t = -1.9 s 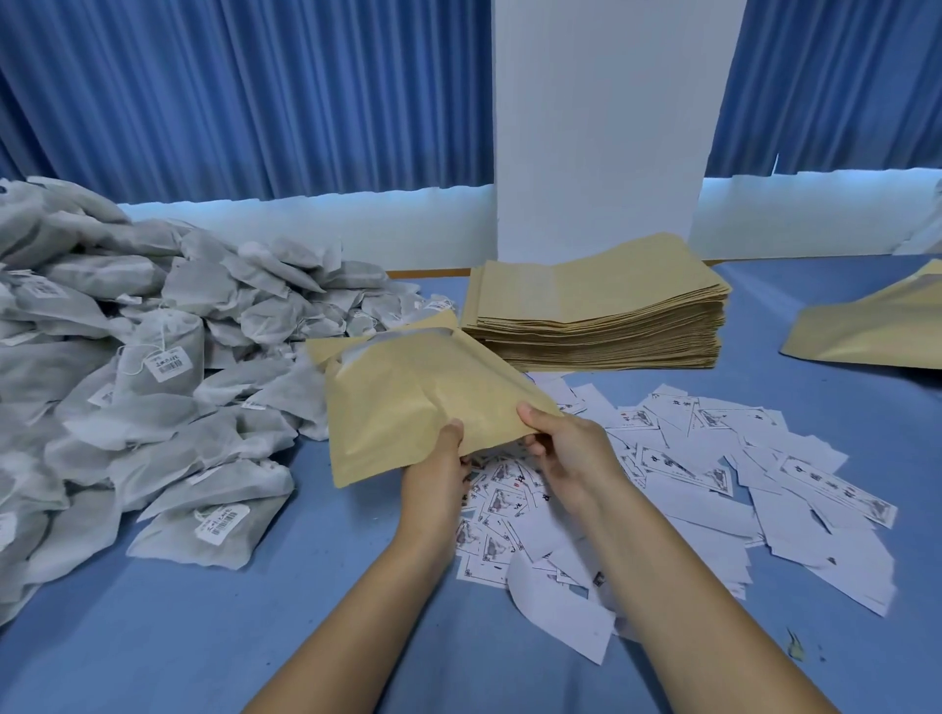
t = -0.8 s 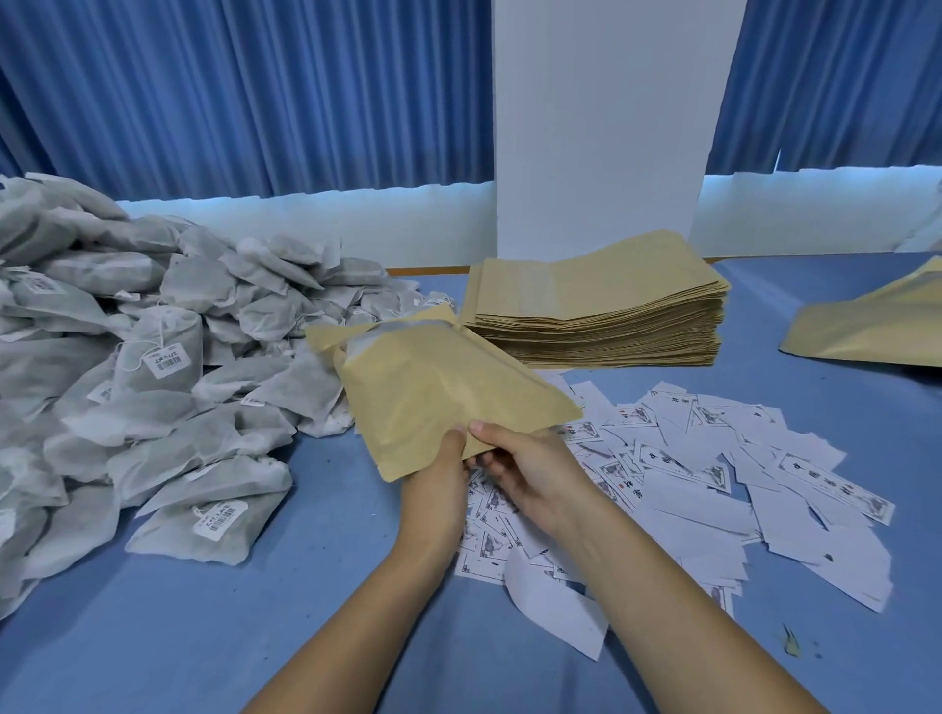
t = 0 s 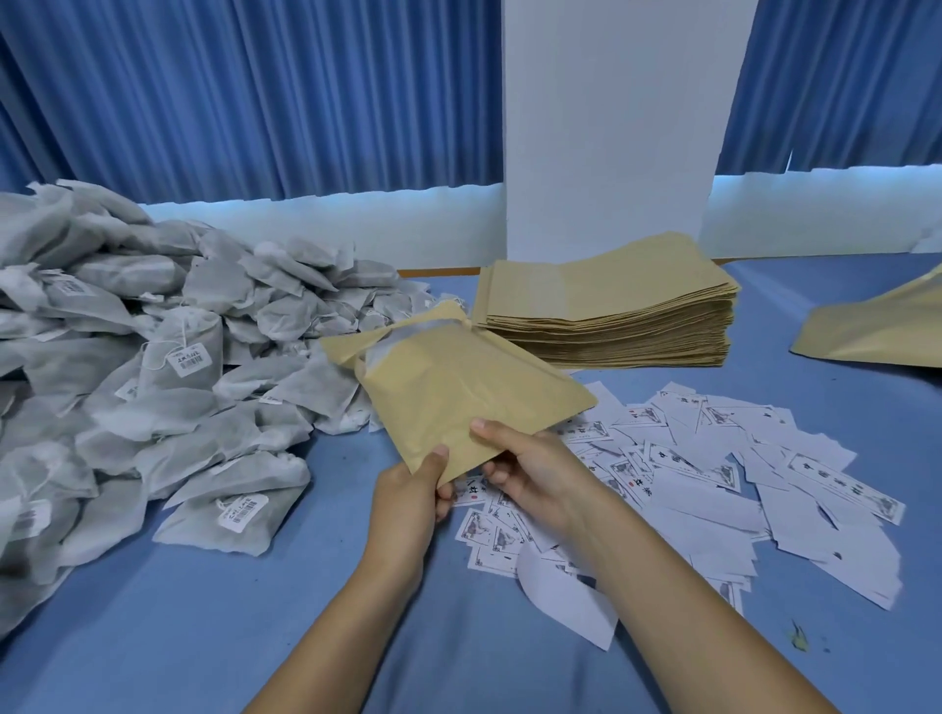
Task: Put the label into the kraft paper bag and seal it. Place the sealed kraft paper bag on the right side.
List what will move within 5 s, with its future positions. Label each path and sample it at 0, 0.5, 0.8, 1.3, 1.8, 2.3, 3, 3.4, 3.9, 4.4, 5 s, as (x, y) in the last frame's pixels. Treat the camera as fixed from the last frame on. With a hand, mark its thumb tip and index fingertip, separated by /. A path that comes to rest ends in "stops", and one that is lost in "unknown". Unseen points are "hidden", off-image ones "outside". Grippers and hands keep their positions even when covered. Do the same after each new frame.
kraft paper bag with window: (453, 387) (460, 391) (460, 393) (457, 399) (461, 317) (757, 295) outside stops
kraft paper bag with window: (606, 283) (606, 283) (606, 283) (606, 283) (606, 283) (606, 283) (592, 279) (590, 293) (631, 341) (569, 333) (528, 323)
left hand: (442, 445)/(449, 480) (457, 453)/(456, 481) (467, 460)/(459, 491) (452, 470)/(456, 464) (432, 381)/(415, 338) (757, 354)/(736, 306) (679, 316)/(663, 283) (624, 330)/(629, 331) (556, 370)/(568, 355) (572, 403)/(571, 397) (551, 392)/(552, 395)
right hand: (468, 433)/(470, 433) (504, 422)/(512, 414) (536, 408)/(544, 409) (573, 408)/(576, 409) (571, 353)/(567, 355) outside (730, 393)/(723, 382) (703, 382)/(693, 383) (666, 382)/(658, 382) (579, 407)/(568, 403) (571, 383)/(545, 392)

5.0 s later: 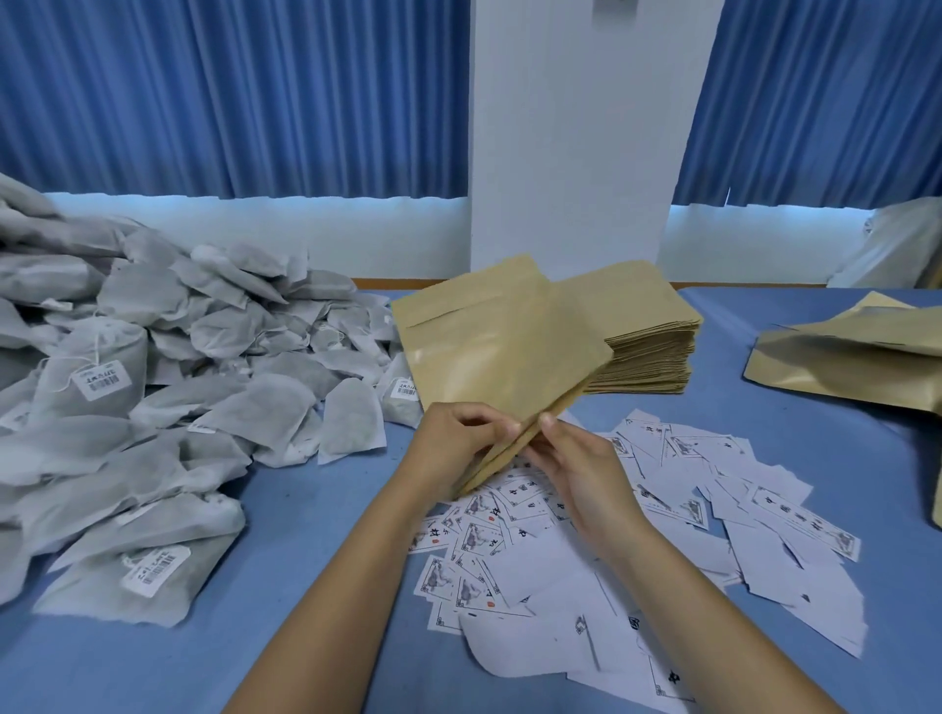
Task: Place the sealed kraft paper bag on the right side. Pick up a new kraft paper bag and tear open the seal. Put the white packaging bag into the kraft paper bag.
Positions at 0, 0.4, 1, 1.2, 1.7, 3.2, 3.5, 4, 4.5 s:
kraft paper bag with window: (496, 350) (485, 369) (500, 354) (493, 371) (511, 343) (553, 352) (559, 346) (567, 329) (560, 336)
bunch of white sachets: (305, 415) (305, 415) (305, 415) (305, 415) (305, 415) (405, 360) (515, 427) (537, 344) hidden
left hand: (520, 425)/(521, 429) (535, 433)/(535, 408) (491, 396)/(492, 403) (530, 455)/(542, 417) (509, 398)/(541, 403) (407, 382)/(392, 363) (531, 432)/(536, 421) (519, 346)/(525, 325) (518, 355)/(523, 347)
right hand: (542, 416)/(513, 424) (539, 453)/(528, 449) (532, 457)/(517, 449) (542, 441)/(525, 449) (566, 435)/(562, 424) (554, 416)/(530, 402) (539, 412)/(533, 412) (539, 412)/(519, 401) (530, 439)/(525, 425)

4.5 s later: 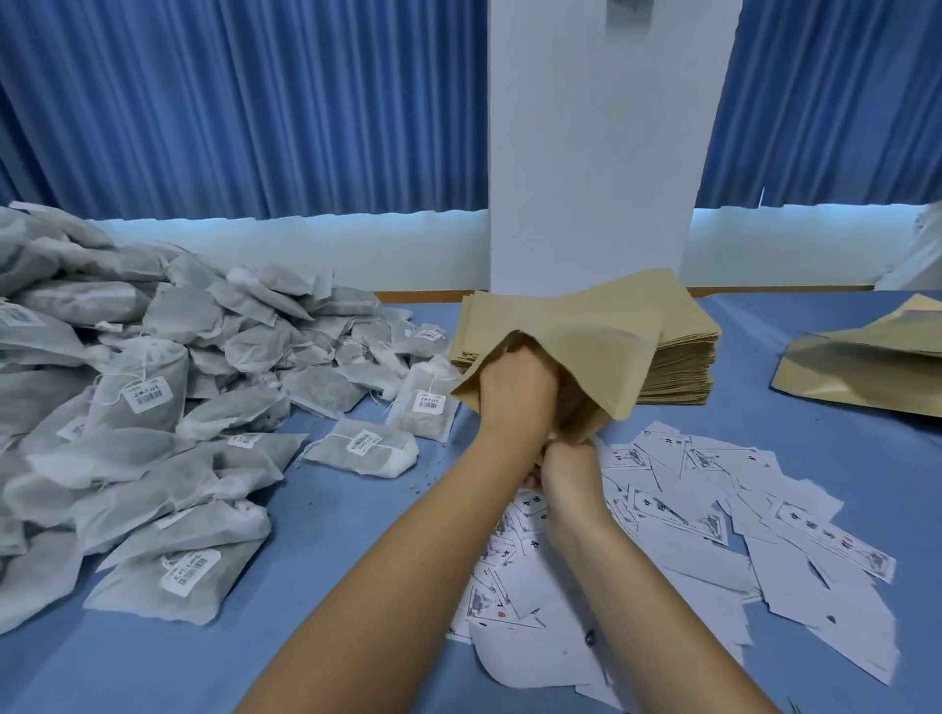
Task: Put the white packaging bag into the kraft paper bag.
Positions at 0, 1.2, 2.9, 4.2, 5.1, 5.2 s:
kraft paper bag with window: (570, 349) (577, 368) (604, 347) (566, 354) stops
bunch of white tagged sachets: (393, 424) (395, 401) (615, 403) (596, 369) (596, 378) (596, 378)
left hand: (530, 368)/(536, 360) (382, 432)/(379, 404) (604, 419)/(606, 417) (560, 478)/(559, 477) (517, 483)/(519, 486) (515, 484)/(516, 474)
right hand: (543, 451)/(537, 437) (561, 446)/(542, 435) (575, 421)/(557, 407) (593, 412)/(579, 409) (595, 419)/(585, 414) (594, 419)/(586, 415)

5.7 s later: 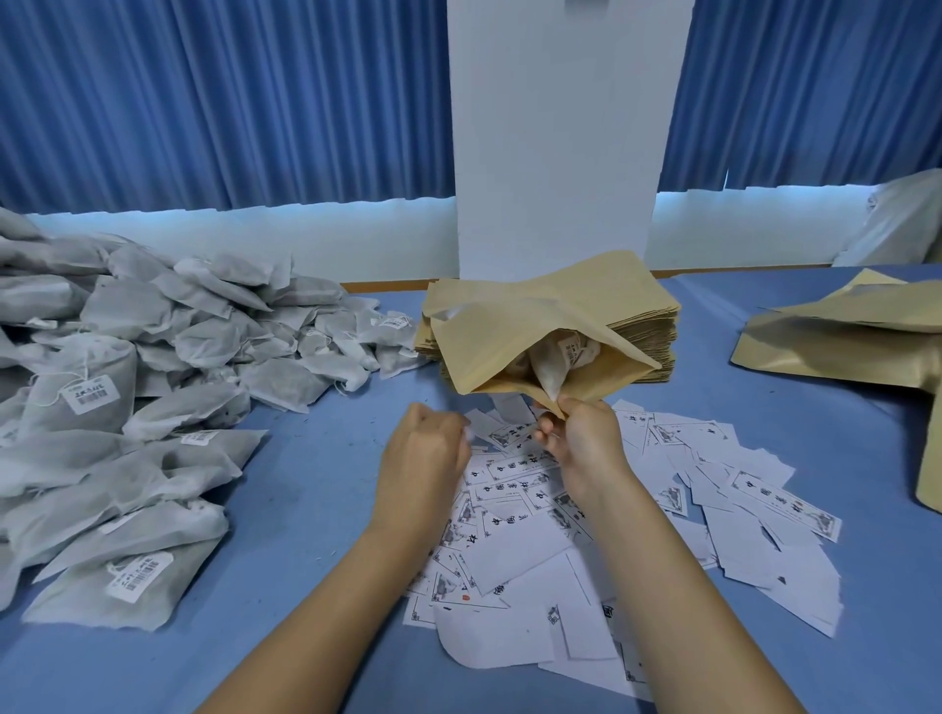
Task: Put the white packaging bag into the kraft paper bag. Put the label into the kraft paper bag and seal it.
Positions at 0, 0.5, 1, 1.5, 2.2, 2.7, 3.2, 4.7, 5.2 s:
kraft paper bag with window: (533, 340) (531, 336) (523, 333) (523, 344) (493, 356) (464, 354) (465, 355) (514, 367) (482, 361)
small printed paper label: (469, 434) (544, 355) (508, 345) hidden hidden hidden hidden hidden hidden
left hand: (460, 425)/(459, 428) (519, 423)/(544, 383) (518, 403)/(516, 398) (494, 399)/(538, 356) (481, 400)/(485, 420) (431, 396)/(448, 415) (433, 402)/(449, 428) (459, 416)/(460, 436) (407, 398)/(415, 408)
right hand: (558, 402)/(548, 396) (542, 410)/(541, 407) (534, 422)/(530, 416) (532, 405)/(538, 403) (505, 394)/(499, 391) (517, 409)/(520, 415) (505, 406)/(512, 410) (467, 431)/(479, 426) (515, 406)/(526, 406)

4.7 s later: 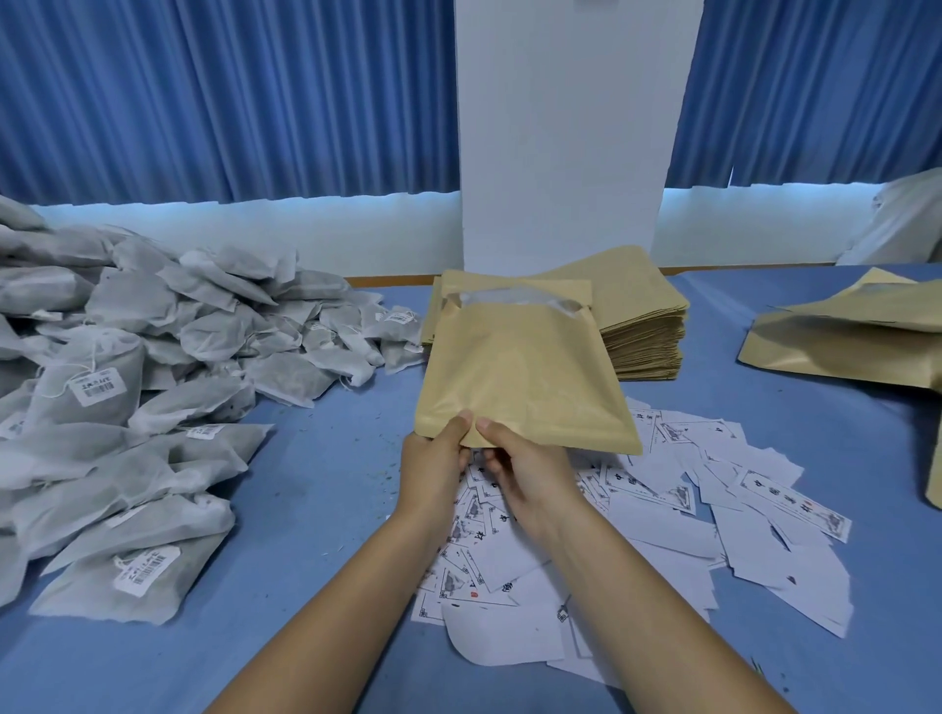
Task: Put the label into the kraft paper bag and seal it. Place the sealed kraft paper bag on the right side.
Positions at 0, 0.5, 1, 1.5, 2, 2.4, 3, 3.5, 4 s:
kraft paper bag with window: (521, 364) (489, 357) (459, 357) (503, 342) (878, 317) outside stops
kraft paper bag with window: (626, 286) (626, 286) (626, 286) (626, 286) (626, 286) (626, 286) (580, 289) (627, 304) (515, 333)
left hand: (467, 413)/(467, 432) (414, 393)/(423, 403) (450, 406)/(467, 419) (423, 361)/(445, 371) (801, 361)/(819, 369) outside (587, 342)/(597, 321) (560, 365)/(558, 374) (510, 435)/(518, 420)
right hand: (475, 427)/(487, 422) (523, 403)/(534, 403) (524, 411)/(527, 418) (591, 396)/(563, 398) outside outside (625, 417)/(605, 417) (682, 343)/(646, 350) (529, 404)/(514, 414)

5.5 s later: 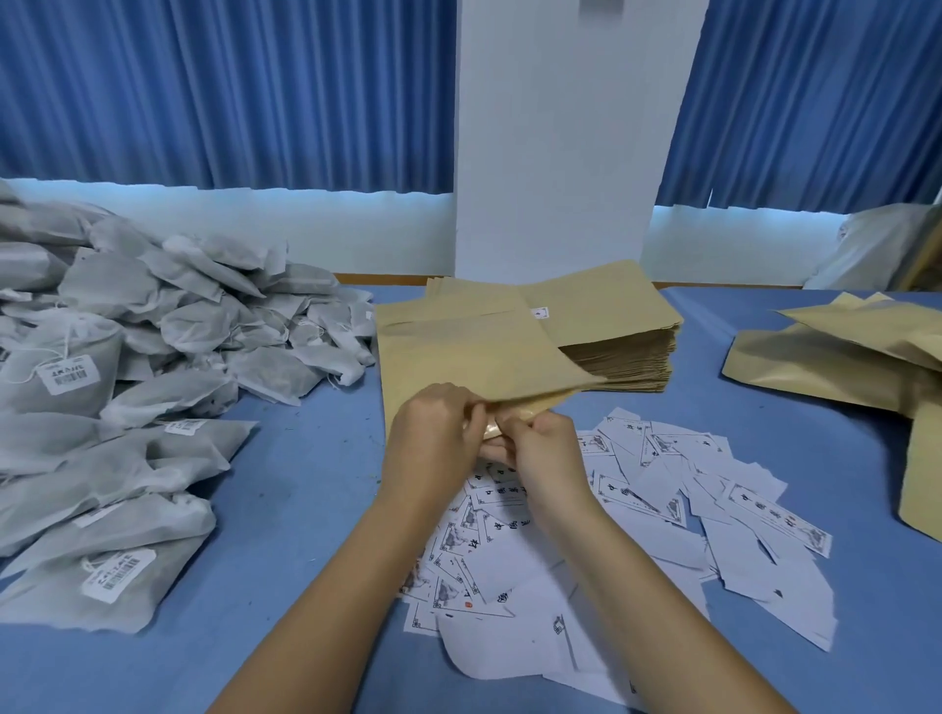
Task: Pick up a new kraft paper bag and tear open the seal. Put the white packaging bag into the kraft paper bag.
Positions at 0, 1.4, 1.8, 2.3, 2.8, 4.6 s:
kraft paper bag with window: (471, 361) (382, 370) (432, 367) (451, 362) (460, 366) hidden
bunch of white sachets: (125, 504) (129, 510) (296, 484) (315, 477) (309, 459) (544, 407)
white sachet with barcode tag: (100, 584) hidden hidden (242, 596) (220, 586) (220, 586)
left hand: (465, 400)/(470, 408) (210, 506)/(206, 481) (332, 546)/(304, 415) (347, 521)/(330, 444) (321, 478)/(301, 428) (546, 425)/(528, 404)
right hand: (500, 418)/(483, 424) (449, 426)/(433, 419) (477, 424)/(459, 418) stops

